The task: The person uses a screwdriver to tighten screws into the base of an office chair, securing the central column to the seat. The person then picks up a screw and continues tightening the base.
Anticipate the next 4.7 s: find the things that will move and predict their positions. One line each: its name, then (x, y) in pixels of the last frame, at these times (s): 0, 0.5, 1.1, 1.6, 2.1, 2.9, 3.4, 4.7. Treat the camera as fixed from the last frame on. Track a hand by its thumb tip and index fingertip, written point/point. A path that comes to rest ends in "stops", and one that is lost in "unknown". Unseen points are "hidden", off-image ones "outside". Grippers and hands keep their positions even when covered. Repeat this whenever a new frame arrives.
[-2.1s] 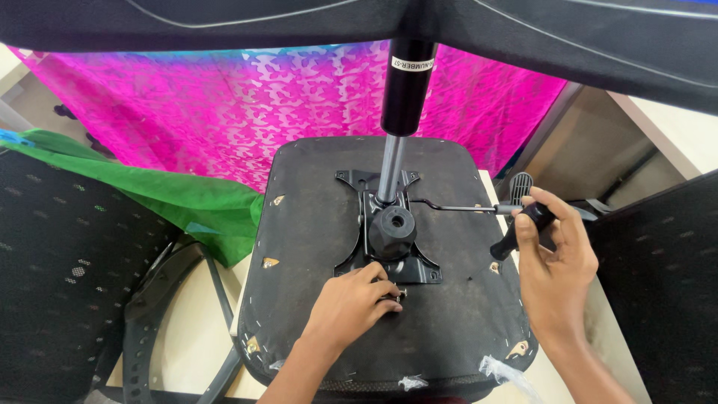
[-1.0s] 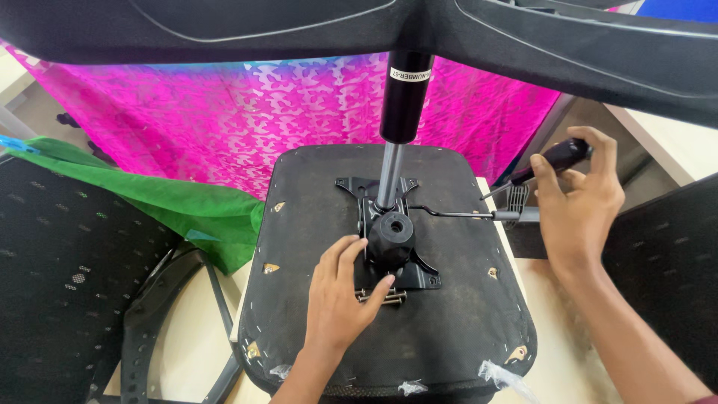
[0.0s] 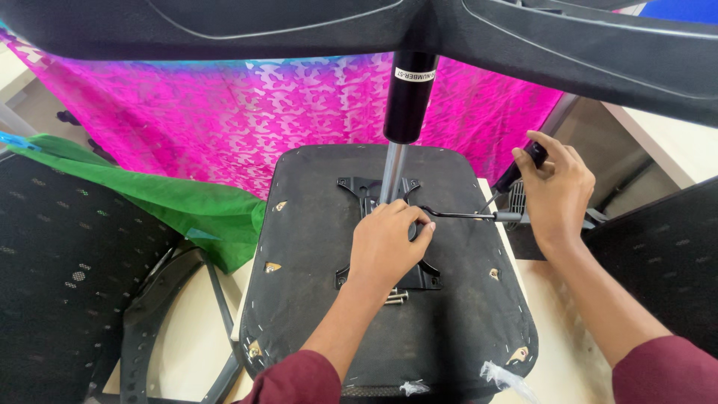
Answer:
right hand: (516, 153)/(532, 134) (524, 148)/(538, 131) (535, 143)/(541, 118) (524, 143)/(540, 123) (526, 142)/(541, 119) (526, 146)/(537, 128) (534, 136)/(541, 116) (525, 136)/(534, 123)

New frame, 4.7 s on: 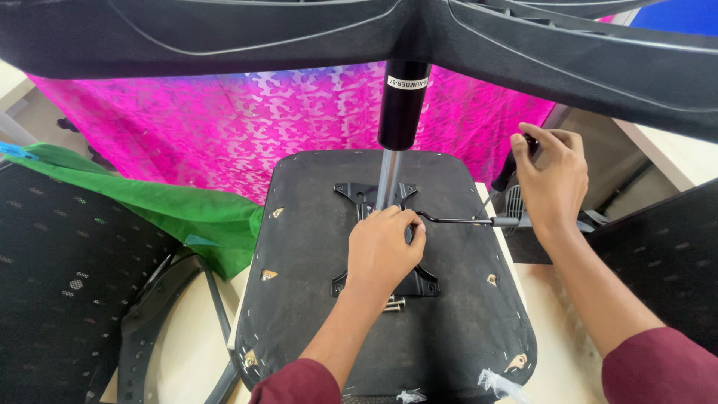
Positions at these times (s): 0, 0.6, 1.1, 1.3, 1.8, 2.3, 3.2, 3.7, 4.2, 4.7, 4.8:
right hand: (519, 141)/(528, 128) (526, 145)/(540, 117) (531, 134)/(534, 115) (520, 141)/(527, 124) (529, 143)/(542, 117) (511, 140)/(529, 124) (515, 144)/(527, 132) (524, 144)/(531, 129) (538, 134)/(547, 111) (526, 133)/(538, 119) (522, 145)/(532, 131)

